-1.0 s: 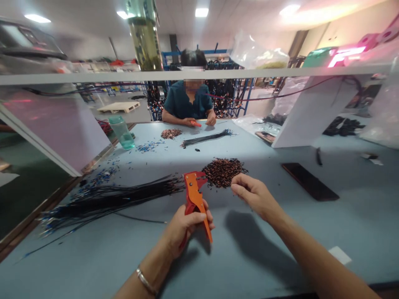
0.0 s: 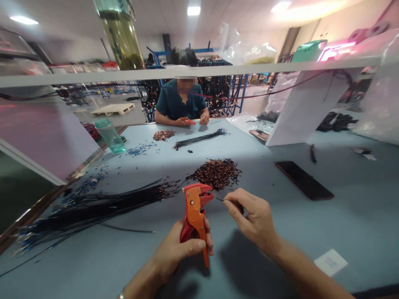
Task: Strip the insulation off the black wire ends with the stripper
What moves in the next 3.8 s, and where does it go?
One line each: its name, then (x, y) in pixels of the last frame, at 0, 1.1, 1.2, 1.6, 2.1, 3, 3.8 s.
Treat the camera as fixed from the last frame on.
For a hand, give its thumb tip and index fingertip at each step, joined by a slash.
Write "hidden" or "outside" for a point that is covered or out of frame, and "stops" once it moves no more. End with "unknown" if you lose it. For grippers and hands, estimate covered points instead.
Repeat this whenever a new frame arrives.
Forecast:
orange and red wire stripper: (195, 217) (195, 217) (194, 214) (183, 208) (197, 219) (196, 220) (201, 228)
left hand: (207, 242)/(208, 229) (203, 235)/(204, 227) (199, 230)/(201, 221) (194, 228)/(200, 217) (204, 245)/(211, 232) (208, 246)/(209, 231) (212, 260)/(215, 243)

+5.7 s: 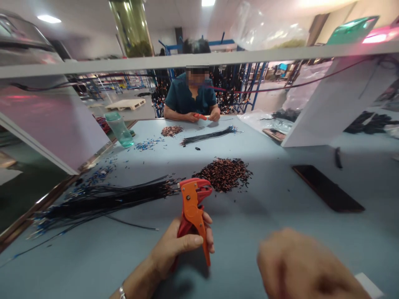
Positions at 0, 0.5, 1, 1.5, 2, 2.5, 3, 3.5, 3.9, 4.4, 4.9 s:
orange and red wire stripper: (193, 213) (206, 230) (206, 229) (206, 230) (207, 232) (206, 234) (206, 234) (206, 233) (207, 233) (206, 232) (206, 227)
left hand: (203, 239)/(209, 222) (214, 268)/(221, 245) (215, 268)/(221, 245) (216, 268)/(221, 248) (217, 269)/(222, 252) (219, 266)/(214, 264) (220, 265)/(213, 261) (222, 264)/(212, 260) (222, 264)/(211, 258) (223, 262)/(211, 259) (219, 250)/(211, 254)
right hand: (278, 286)/(268, 296) (244, 208)/(236, 211) (241, 209)/(232, 210) (241, 210)/(232, 212) (241, 213)/(233, 217) (243, 216)/(235, 221) (243, 214)/(235, 220) (244, 215)/(236, 220) (244, 217)/(237, 224) (244, 218)/(235, 221) (240, 212)/(233, 214)

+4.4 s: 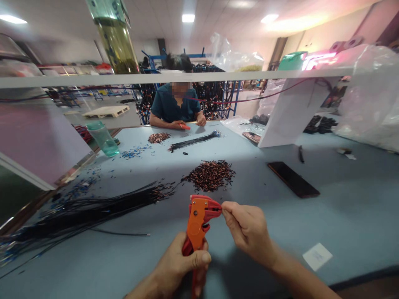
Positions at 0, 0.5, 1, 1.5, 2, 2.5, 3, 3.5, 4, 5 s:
orange and red wire stripper: (196, 230) (196, 225) (180, 210) (188, 217) (193, 222) (189, 220) (207, 239) (207, 236) stops
thin black wire: (222, 208) (219, 204) (219, 202) (216, 209) (211, 216) (216, 210) (210, 218) hidden hidden (232, 249)
left hand: (211, 252)/(202, 254) (207, 242)/(202, 250) (189, 221)/(193, 219) (204, 238)/(203, 230) (206, 246)/(208, 232) (204, 240)/(204, 230) (199, 243)/(206, 226) (199, 241)/(204, 222) (199, 240)/(203, 225) (200, 235)/(195, 239)
right hand: (227, 212)/(220, 215) (224, 207)/(219, 210) (224, 204)/(220, 207) (221, 210)/(218, 214) (218, 215)/(212, 219) (218, 211)/(220, 218) (212, 226)/(215, 226) (209, 228)/(216, 232) (207, 233)/(213, 236) (209, 235)/(216, 239)

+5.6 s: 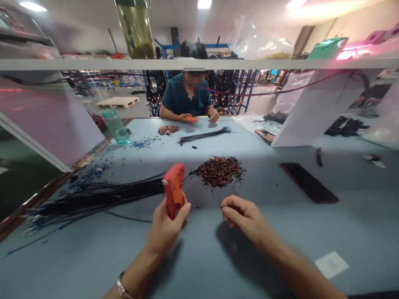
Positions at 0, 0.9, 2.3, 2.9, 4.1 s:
orange and red wire stripper: (174, 194) (187, 201) (172, 194) (198, 212) (204, 220)
thin black wire: (222, 208) (216, 221) (218, 202) (226, 197) (227, 200)
left hand: (189, 203)/(185, 203) (200, 222)/(202, 212) (182, 205)/(184, 198) (209, 237)/(210, 228) (213, 250)/(215, 239)
right hand: (221, 209)/(222, 213) (214, 223)/(217, 223) (227, 205)/(226, 212) (233, 201)/(229, 205) (234, 202)/(228, 204)

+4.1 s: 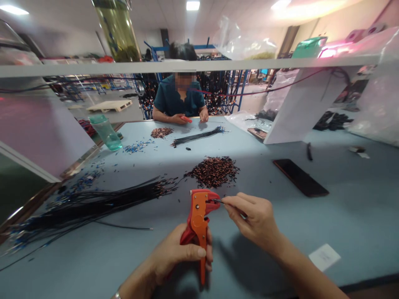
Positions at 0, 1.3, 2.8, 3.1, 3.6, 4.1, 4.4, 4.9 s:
orange and red wire stripper: (199, 223) (199, 226) (197, 222) (194, 221) (183, 207) (202, 228) (207, 230) (207, 230)
left hand: (208, 255)/(211, 242) (211, 254)/(205, 254) (211, 239)/(202, 249) (199, 228)/(195, 237) (198, 222)/(198, 218) (197, 232)/(200, 220) stops
right hand: (228, 203)/(222, 205) (231, 203)/(223, 210) (229, 204)/(222, 209) (233, 200)/(225, 202) (229, 199)/(224, 200) (217, 210)/(218, 217) (212, 220)/(220, 227) (209, 224)/(209, 231)

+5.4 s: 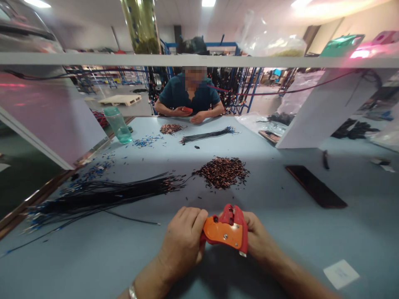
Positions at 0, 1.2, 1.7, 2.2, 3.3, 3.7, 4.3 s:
orange and red wire stripper: (216, 231) (215, 229) (210, 216) (189, 201) (154, 185) (150, 187) (148, 188)
thin black wire: hidden hidden hidden (228, 206) (223, 213) (200, 208) (194, 196)
left hand: (204, 229)/(211, 217) (201, 223)/(206, 228) (200, 221)/(203, 216) (193, 213)/(206, 211) (154, 191)/(166, 182) (151, 191)/(162, 180) (151, 191)/(159, 183)
right hand: (219, 227)/(216, 234) (216, 233)/(221, 241) (224, 218)/(230, 231) (232, 208)/(226, 210) (228, 214)/(225, 219) (206, 208)/(204, 210) (203, 196)/(201, 198)

